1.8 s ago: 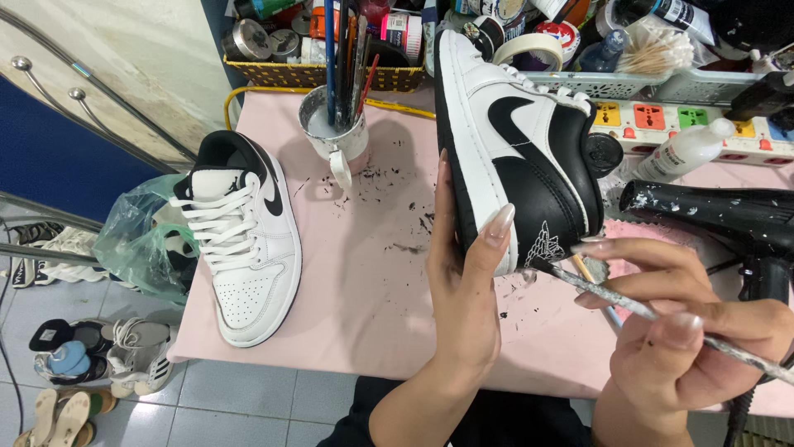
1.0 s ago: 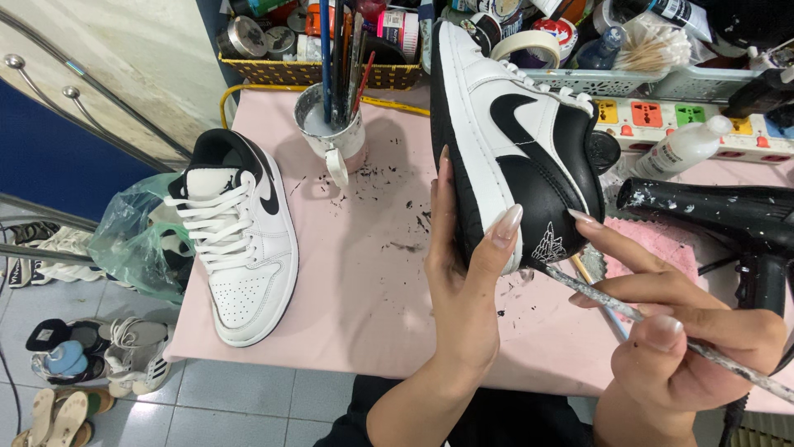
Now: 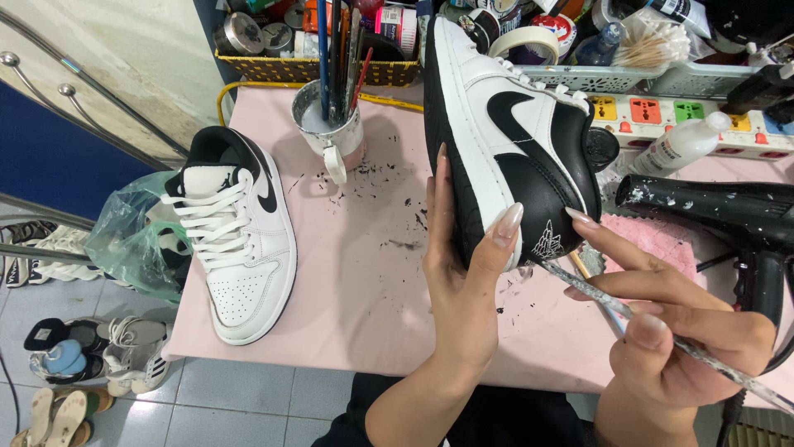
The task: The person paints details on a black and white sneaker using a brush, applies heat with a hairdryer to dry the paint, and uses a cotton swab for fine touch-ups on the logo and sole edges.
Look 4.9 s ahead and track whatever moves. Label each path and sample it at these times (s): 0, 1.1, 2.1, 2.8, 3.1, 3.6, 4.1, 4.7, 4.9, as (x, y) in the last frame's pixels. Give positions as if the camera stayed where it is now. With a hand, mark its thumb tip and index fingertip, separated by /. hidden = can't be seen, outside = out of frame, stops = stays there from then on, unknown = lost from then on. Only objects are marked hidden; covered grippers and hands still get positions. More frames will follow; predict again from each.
paint-stained silver brush: (664, 334) (688, 334) (657, 355) (658, 352) (659, 350) (658, 348) (660, 348) (680, 352) (671, 349)
left hand: (508, 220)/(452, 155) (511, 219)/(456, 153) (511, 219)/(452, 156) (511, 222)/(452, 158) (509, 224)/(450, 158) (508, 222)/(452, 157) (509, 223)/(451, 157) (523, 230)/(459, 162) (521, 229)/(458, 162)
right hand: (659, 295)/(631, 327) (736, 344)/(717, 310) (661, 309)/(628, 340) (664, 315)/(629, 335) (662, 320)/(633, 336) (657, 315)/(627, 335) (667, 327)/(628, 335) (668, 324)/(635, 325) (669, 315)/(633, 332)

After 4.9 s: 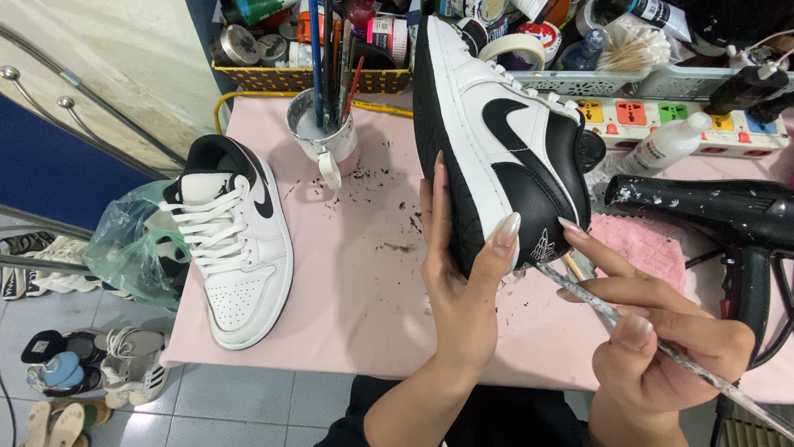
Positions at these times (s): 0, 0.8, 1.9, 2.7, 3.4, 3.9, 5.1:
black and white sneaker: (502, 150) (502, 154) (503, 152) (513, 160) (539, 171) (544, 173) (537, 196)
paint-stained silver brush: (654, 341) (660, 343) (680, 338) (683, 298) (776, 194) (666, 240) (722, 246)
left hand: (509, 229)/(449, 166) (510, 229)/(450, 168) (504, 225)/(446, 166) (436, 195)/(466, 162) (434, 184)/(481, 159) (435, 196)/(500, 174) (474, 287)/(464, 164)
right hand: (649, 308)/(619, 327) (655, 301)/(613, 318) (678, 319)/(673, 306) (718, 287)/(715, 282) outside/(730, 211) (533, 266)/(629, 258) (563, 226)/(682, 251)

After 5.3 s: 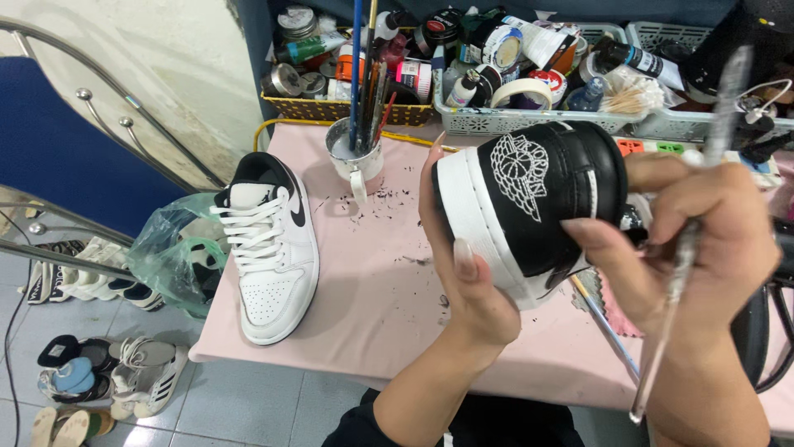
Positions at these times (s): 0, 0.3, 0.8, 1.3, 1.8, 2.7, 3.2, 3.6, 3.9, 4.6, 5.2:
black and white sneaker: (531, 205) (516, 205) (517, 194) (521, 203) stops
paint-stained silver brush: (689, 236) (687, 229) (685, 221) (658, 280) (655, 290) stops
left hand: (460, 256)/(438, 157) (454, 229)/(426, 147) (483, 231)/(432, 139) (498, 243)/(442, 141) stops
right hand: (596, 221)/(670, 231) (747, 233)/(740, 232) (760, 226)/(719, 222) (666, 255)/(640, 267) (654, 284)/(637, 286) (642, 284)/(625, 289) (642, 280)/(621, 278) (646, 287)/(646, 279) (644, 284)/(650, 272) (649, 279)/(653, 272) (645, 280)/(666, 263)

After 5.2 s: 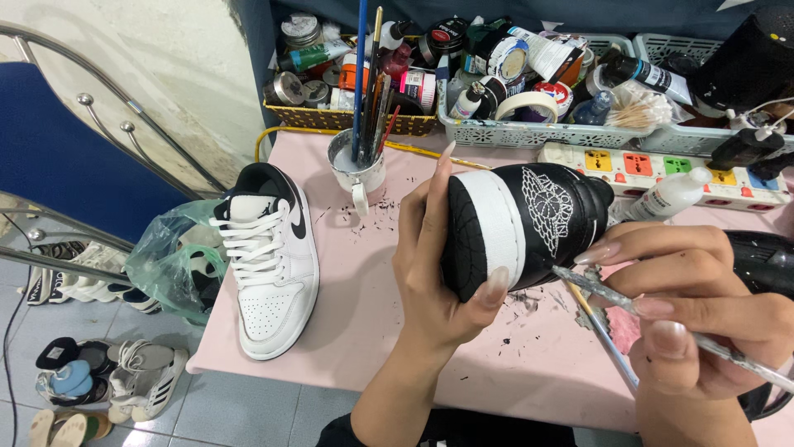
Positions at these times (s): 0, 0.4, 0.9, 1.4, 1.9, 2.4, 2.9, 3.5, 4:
black and white sneaker: (525, 228) (525, 227) (525, 225) (501, 235) (513, 271) (533, 292) (550, 276) (503, 267) (465, 249)
paint-stained silver brush: (674, 324) (675, 325) (672, 325) (683, 316) (689, 311) (732, 406) stops
left hand: (506, 275)/(442, 161) (510, 271)/(440, 158) (505, 270)/(438, 160) (463, 266)/(416, 168) (518, 299)/(437, 205) (532, 379)/(440, 259) (452, 380)/(391, 261) (445, 254)/(509, 223) (416, 252)/(461, 211)
right hand: (660, 313)/(683, 296) (665, 312)/(691, 298) (657, 309)/(663, 297) outside/(790, 238) (662, 311)/(662, 288) (728, 339)/(688, 287) (647, 285)/(605, 263) (721, 261)/(659, 256) (725, 310)/(778, 317)

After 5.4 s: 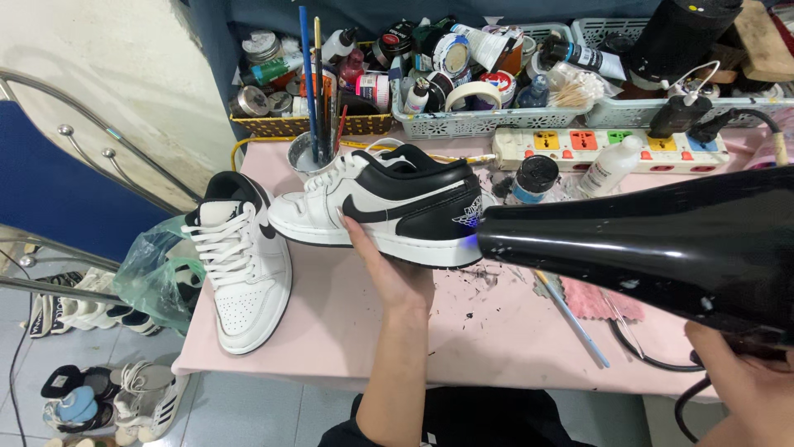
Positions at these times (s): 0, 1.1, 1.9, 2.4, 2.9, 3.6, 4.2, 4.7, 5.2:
black and white sneaker: (378, 206) (367, 213) (412, 214) (414, 212) (414, 213) (363, 209) (433, 207) (457, 180) (401, 179)
black hairdryer: (682, 248) (673, 275) (685, 250) (671, 256) (673, 252) (681, 273) (703, 216) (689, 218) (689, 218)
left hand: (343, 223)/(374, 186) (341, 239)/(359, 195) (374, 203)/(429, 176) (380, 199)/(438, 178) (387, 202)/(446, 180) (338, 238)/(354, 190) (371, 198)/(417, 161) (407, 168)/(452, 142) (352, 173)/(390, 151)
right hand: (694, 326)/(706, 322) (709, 340)/(713, 339) (696, 334)/(697, 336) (688, 331)/(693, 330) (687, 330)/(693, 329) (707, 315)/(719, 321) (682, 259)/(706, 262) (689, 249)/(709, 251) (538, 280)/(548, 270)

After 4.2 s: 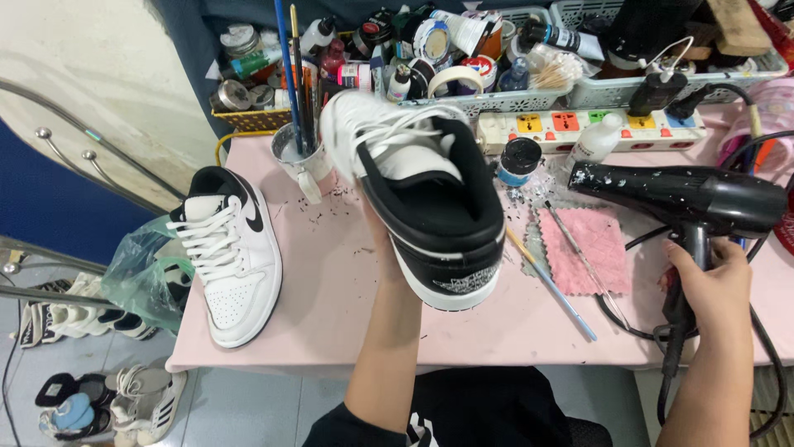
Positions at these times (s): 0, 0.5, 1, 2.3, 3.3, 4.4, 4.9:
black and white sneaker: (419, 196) (442, 168) (388, 170) (408, 200) (391, 220) stops
wooden brush with blue handle: (548, 282) (548, 282) (548, 282) (548, 282) (548, 282) (688, 229) (620, 207)
small white paint jar: (464, 193) (464, 193) (464, 193) (464, 193) (464, 193) (492, 184) (483, 175)
left hand: (357, 189)/(402, 151) (392, 158)/(437, 131) (337, 165)/(376, 141) (247, 225)/(307, 169) (421, 188)/(423, 178) (476, 207)/(487, 164) (468, 208)/(479, 156)
right hand: (668, 242)/(692, 244) (674, 232)/(693, 233) (527, 267)/(537, 257) (453, 187)/(443, 173) (584, 179)/(558, 183) (675, 221)/(665, 228) (635, 224)/(637, 223)

